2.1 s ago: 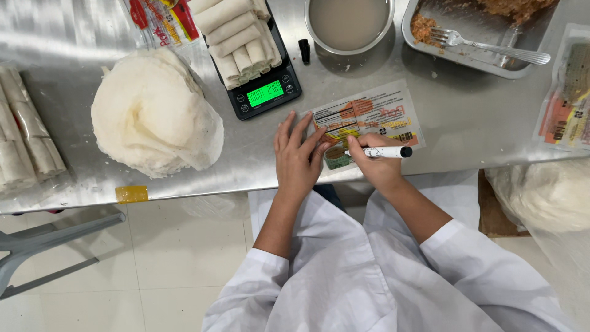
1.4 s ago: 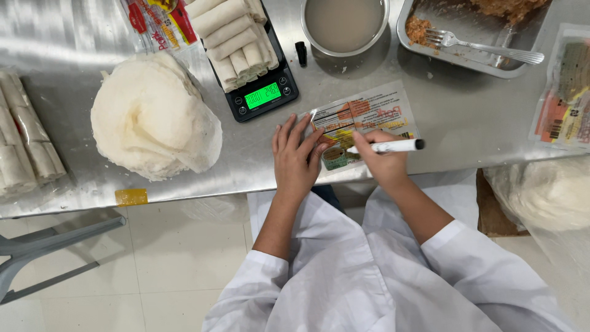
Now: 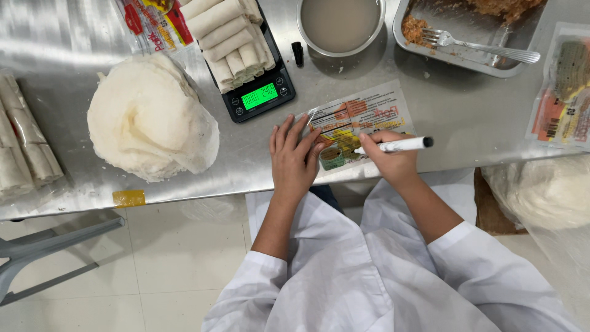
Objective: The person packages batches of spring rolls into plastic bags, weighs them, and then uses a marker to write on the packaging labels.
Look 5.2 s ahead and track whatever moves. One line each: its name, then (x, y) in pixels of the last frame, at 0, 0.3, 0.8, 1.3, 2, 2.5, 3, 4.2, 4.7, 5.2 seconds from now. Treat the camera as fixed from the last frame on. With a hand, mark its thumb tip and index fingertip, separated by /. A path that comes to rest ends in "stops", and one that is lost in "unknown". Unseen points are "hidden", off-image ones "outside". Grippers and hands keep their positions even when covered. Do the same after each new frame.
white marker pen: (395, 146) (382, 157) (377, 161) (420, 143) (416, 147) (421, 146) (421, 145) (426, 142) (451, 125) (455, 121)
black marker cap: (298, 53) (298, 53) (298, 53) (298, 53) (298, 53) (298, 53) (298, 53) (298, 53) (298, 53) (313, 81)
left hand: (324, 145)/(320, 130) (324, 145)/(320, 130) (324, 145)/(320, 130) (325, 145)/(321, 131) (324, 144)/(320, 130) (324, 144)/(321, 130) (324, 143)/(321, 130) (325, 144)/(321, 130) (306, 102)/(308, 94) (320, 87)/(306, 87)
right hand: (362, 137)/(367, 149) (348, 144)/(356, 164) (346, 141)/(359, 169) (385, 131)/(389, 144) (382, 131)/(386, 147) (387, 132)/(390, 146) (384, 132)/(388, 146) (390, 129)/(393, 141) (417, 107)/(423, 131) (418, 108)/(418, 128)

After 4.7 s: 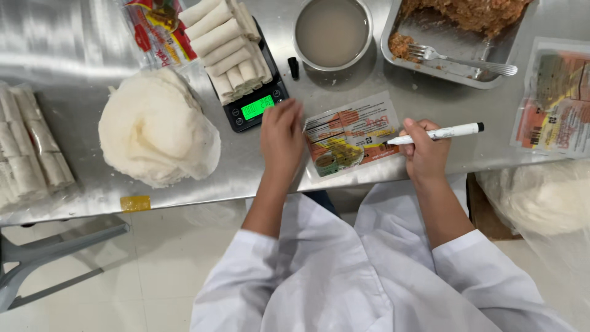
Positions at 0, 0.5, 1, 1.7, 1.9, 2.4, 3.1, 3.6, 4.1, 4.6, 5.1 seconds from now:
white marker pen: (436, 134) (435, 131) (419, 151) (373, 218) (356, 234) (366, 144) (296, 70) stops
black marker cap: (293, 67) (307, 94) (345, 166) (337, 218) (324, 234) (340, 131) (274, 50) stops
printed plastic bag: (350, 138) (350, 138) (350, 138) (350, 138) (350, 138) (350, 138) (326, 153) (347, 165) (340, 179) (310, 194) (316, 159)
left hand: (301, 113)/(302, 106) (315, 99)/(301, 99) (351, 177)/(346, 161) (343, 185)/(362, 208) (340, 192)/(360, 214) (307, 165)/(297, 159) (314, 154)/(290, 121) (346, 178)/(335, 168) (336, 191)/(329, 181) (362, 225)/(369, 212) (299, 180)/(326, 143)
right hand: (406, 117)/(412, 139) (406, 118)/(407, 137) (375, 132)/(381, 158) (371, 223)/(362, 213) (353, 238)/(344, 227) (368, 150)/(362, 137) (322, 145)/(317, 139) (363, 142)/(363, 145) (375, 190)/(351, 194) (352, 192)/(346, 188) (335, 155)/(320, 152)

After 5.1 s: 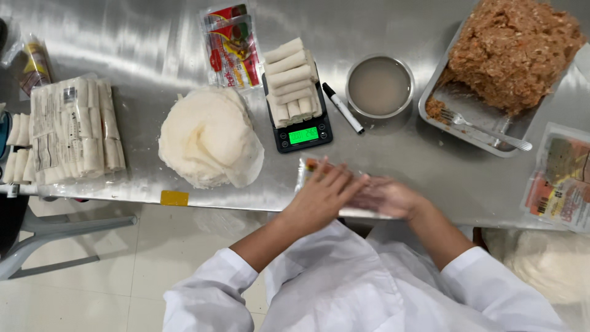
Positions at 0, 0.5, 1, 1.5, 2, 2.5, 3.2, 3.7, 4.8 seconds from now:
printed plastic bag: (348, 188) (317, 183) stops
metal fork: (486, 131) (486, 131) (486, 131) (486, 131) (486, 131) (486, 131) (486, 131) (491, 112) hidden
bunch of white spring rolls: (289, 72) (289, 72) (287, 72) (399, 152) (417, 171) (401, 179) (374, 190) (352, 209) (355, 212)
left hand: (334, 204)/(367, 176) (245, 58)/(256, 52) (263, 49)/(274, 53) (408, 127)/(404, 114) (429, 169)/(403, 148) (408, 187)/(399, 174) (397, 176)/(401, 172) (369, 196)/(376, 193) (374, 201)/(378, 196)
right hand: (365, 188)/(351, 183) (308, 40)/(310, 28) (285, 41)/(288, 31) (420, 147)/(427, 133) (421, 185)/(435, 164) (417, 194)/(424, 176) (434, 175)/(432, 169) (514, 118)/(502, 108) outside

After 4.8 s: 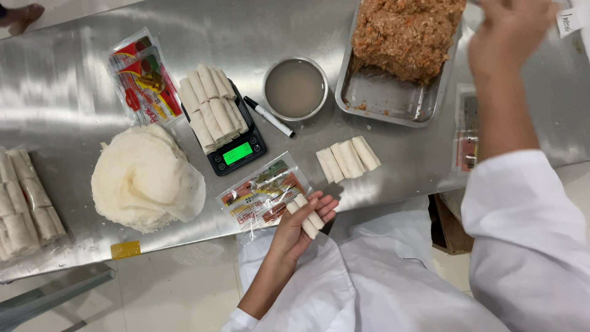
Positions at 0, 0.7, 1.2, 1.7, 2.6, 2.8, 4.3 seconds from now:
metal fork: hidden (398, 100) (392, 92) (388, 100) (402, 89) (414, 104) (457, 28)
left hand: (316, 201)/(321, 194) (324, 202)/(328, 195) stops
right hand: (496, 24)/outside (412, 103)/(406, 98) (404, 94)/(395, 92) (391, 96)/(392, 100) (417, 96)/(409, 95) (426, 110)/(420, 106) (471, 19)/(466, 25)

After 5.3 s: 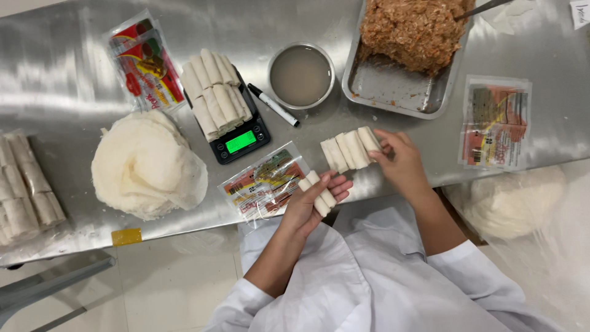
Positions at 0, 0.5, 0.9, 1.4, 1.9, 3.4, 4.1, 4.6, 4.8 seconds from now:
bunch of white spring rolls: (318, 193) (323, 188) (332, 188) (316, 187) (327, 188) (320, 187) (356, 163) (324, 195) (332, 208)
left hand: (329, 177)/(336, 172) (338, 173)/(339, 162) (352, 186)/(347, 163) (331, 173)/(333, 166) (348, 190)/(339, 191) (333, 186)/(325, 196) (336, 181)/(321, 180) (312, 186)/(304, 185) (312, 185)/(310, 183)
right hand: (370, 153)/(376, 130) (382, 151)/(383, 135) (344, 197)/(348, 172) (358, 156)/(364, 135) (352, 189)/(343, 175) (345, 190)/(343, 173) (363, 184)/(372, 145) (326, 215)/(330, 175) (336, 231)/(344, 188)

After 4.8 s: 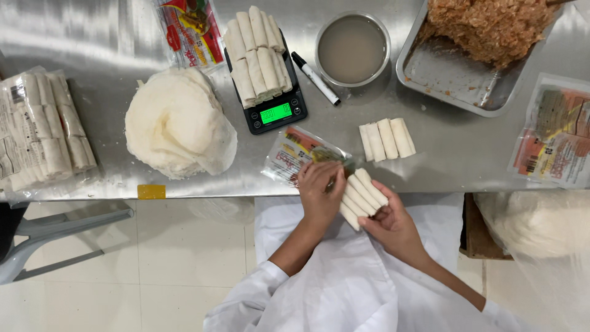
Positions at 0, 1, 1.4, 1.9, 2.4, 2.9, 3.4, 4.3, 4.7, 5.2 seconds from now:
printed plastic bag: (306, 160) (349, 171) (345, 167) (332, 160) (326, 157) (333, 158) (330, 157) (338, 161) (338, 161) (326, 157)
bunch of white spring rolls: (361, 197) (331, 163) (328, 156) (317, 148) (316, 147) (318, 146) (315, 145) (322, 143) (321, 146) (316, 149)
bunch of white spring rolls: (386, 139) (386, 139) (386, 139) (386, 139) (386, 139) (386, 139) (386, 139) (386, 139) (386, 139) (401, 134)
single white spring roll: hidden hidden hidden hidden hidden (404, 189) (356, 179) hidden hidden hidden
left hand: (344, 170)/(343, 168) (315, 184)/(315, 191) (304, 170)/(308, 179) (360, 192)/(356, 199) (393, 135)/(376, 118) (363, 196)/(355, 193) (347, 191)/(346, 196) (317, 164)/(311, 140) (334, 170)/(334, 148) (406, 139)/(382, 109)
right hand: (360, 221)/(376, 179) (345, 170)/(340, 151) (358, 157)/(351, 149) (343, 194)/(344, 157) (388, 198)/(381, 189) (408, 194)/(407, 184) (345, 184)/(338, 182) (351, 161)/(335, 160) (378, 194)/(370, 191) (404, 147)/(416, 122)

